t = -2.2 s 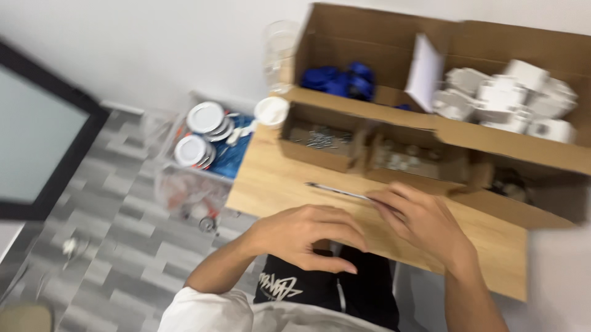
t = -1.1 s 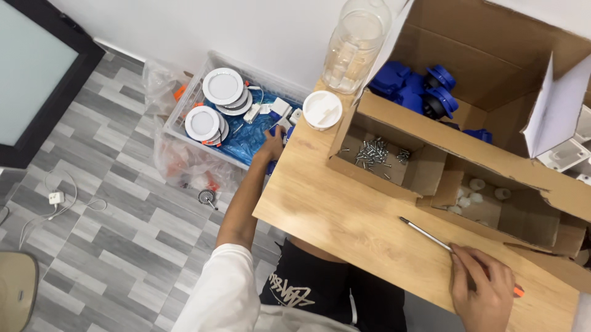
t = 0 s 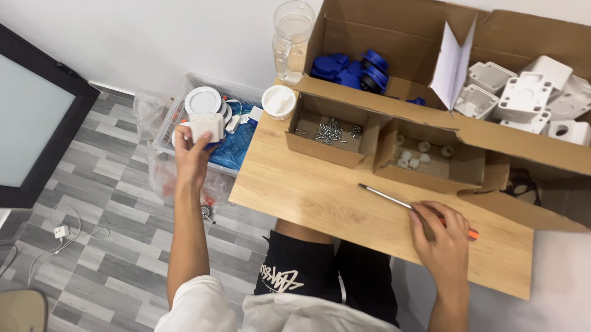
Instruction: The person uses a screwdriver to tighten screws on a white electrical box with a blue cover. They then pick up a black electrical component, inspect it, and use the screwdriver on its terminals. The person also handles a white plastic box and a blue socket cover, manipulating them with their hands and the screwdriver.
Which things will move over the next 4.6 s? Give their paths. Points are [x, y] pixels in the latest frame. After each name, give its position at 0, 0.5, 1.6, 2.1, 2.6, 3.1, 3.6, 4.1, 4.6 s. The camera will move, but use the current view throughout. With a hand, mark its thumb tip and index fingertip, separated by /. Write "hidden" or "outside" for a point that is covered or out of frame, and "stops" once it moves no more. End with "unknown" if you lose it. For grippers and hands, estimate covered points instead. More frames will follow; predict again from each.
white electrical box with blue cover: [206, 129] [329, 204] [386, 231] [384, 227] stops
small white cable gland: hidden hidden hidden hidden [387, 214] [388, 212] [389, 209] [390, 207] [420, 171]
left hand: [209, 135]/[190, 139] [332, 225]/[336, 179] [389, 234]/[389, 221] [385, 235]/[379, 218] [384, 235]/[375, 218] [383, 234]/[376, 210] [375, 230]/[397, 215] [396, 221]/[393, 203] [429, 188]/[427, 168]
right hand: [414, 212]/[413, 207] [410, 226]/[413, 216] [379, 241]/[390, 217] [378, 241]/[390, 215] [378, 243]/[391, 218] [378, 242]/[390, 216] [377, 242]/[390, 215] [377, 239]/[392, 213] [380, 239]/[393, 211]

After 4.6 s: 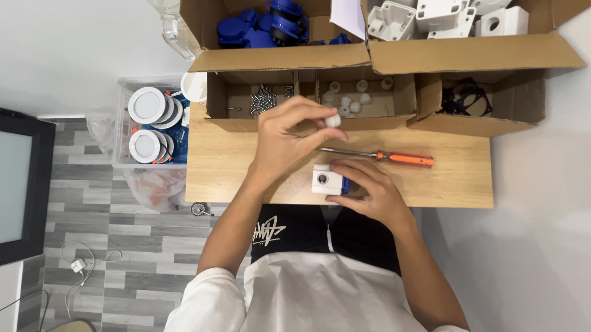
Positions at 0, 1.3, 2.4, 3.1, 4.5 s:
orange-handled screwdriver: [374, 155] [386, 159] [407, 183] [404, 181] [403, 177]
white electrical box with blue cover: [330, 181] [318, 157] stops
left hand: [347, 135]/[338, 115] [325, 170]/[325, 153] [330, 172]/[323, 152] stops
right hand: [328, 196]/[331, 166] [404, 173]/[411, 160] [442, 190]/[449, 183] [431, 194]/[439, 184] [430, 191]/[441, 174]

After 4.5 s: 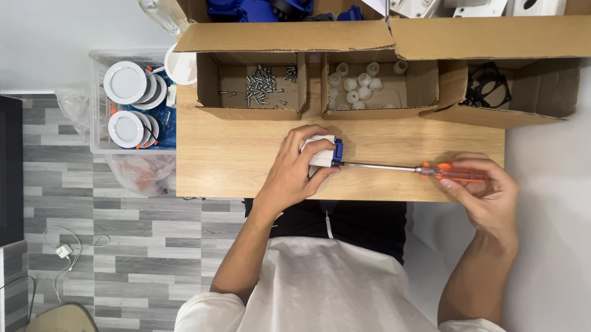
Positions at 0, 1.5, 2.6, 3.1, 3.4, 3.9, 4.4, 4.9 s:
orange-handled screwdriver: [414, 169] [414, 175] [416, 176] [415, 180] stops
right hand: [442, 184]/[456, 166] [457, 172]/[447, 175] [447, 193]/[460, 179] [448, 195]/[456, 185] [448, 191]/[447, 175] [445, 200]/[457, 178] [445, 198]/[463, 185] [448, 198]/[460, 188]

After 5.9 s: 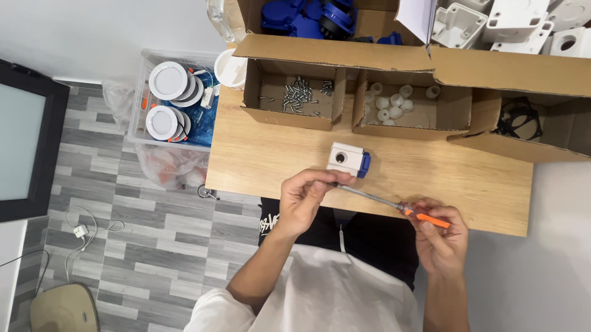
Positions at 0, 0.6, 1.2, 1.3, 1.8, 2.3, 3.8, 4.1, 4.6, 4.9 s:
orange-handled screwdriver: [394, 205] [405, 204] [419, 203] [427, 202] [450, 198] [444, 198] [433, 208] [418, 226] [439, 206] [437, 204]
left hand: [322, 183]/[335, 180] [298, 111]/[304, 103] [306, 110]/[316, 100] [327, 142]/[340, 140] [360, 181]/[359, 150] [355, 180]/[357, 162] [358, 184]/[363, 163] stops
right hand: [424, 224]/[431, 216] [437, 226]/[445, 219] [453, 224]/[460, 218] [468, 223]/[467, 215] [501, 219]/[497, 215] [494, 217]/[493, 212] [481, 211]/[465, 228] [461, 214]/[452, 224] [496, 207]/[483, 218] [491, 205]/[478, 216]

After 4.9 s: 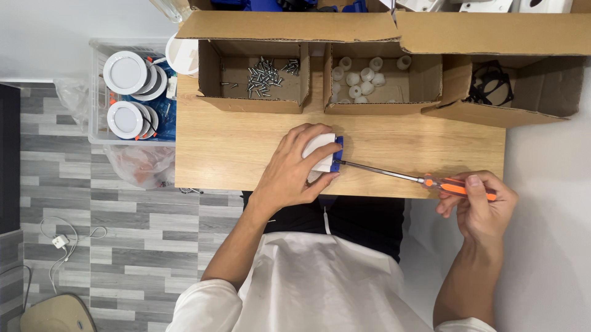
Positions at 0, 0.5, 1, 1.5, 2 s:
right hand: [469, 176]/[457, 188] [471, 177]/[457, 186] [472, 175]/[459, 187] [454, 182]/[450, 178] [453, 187]/[449, 172]

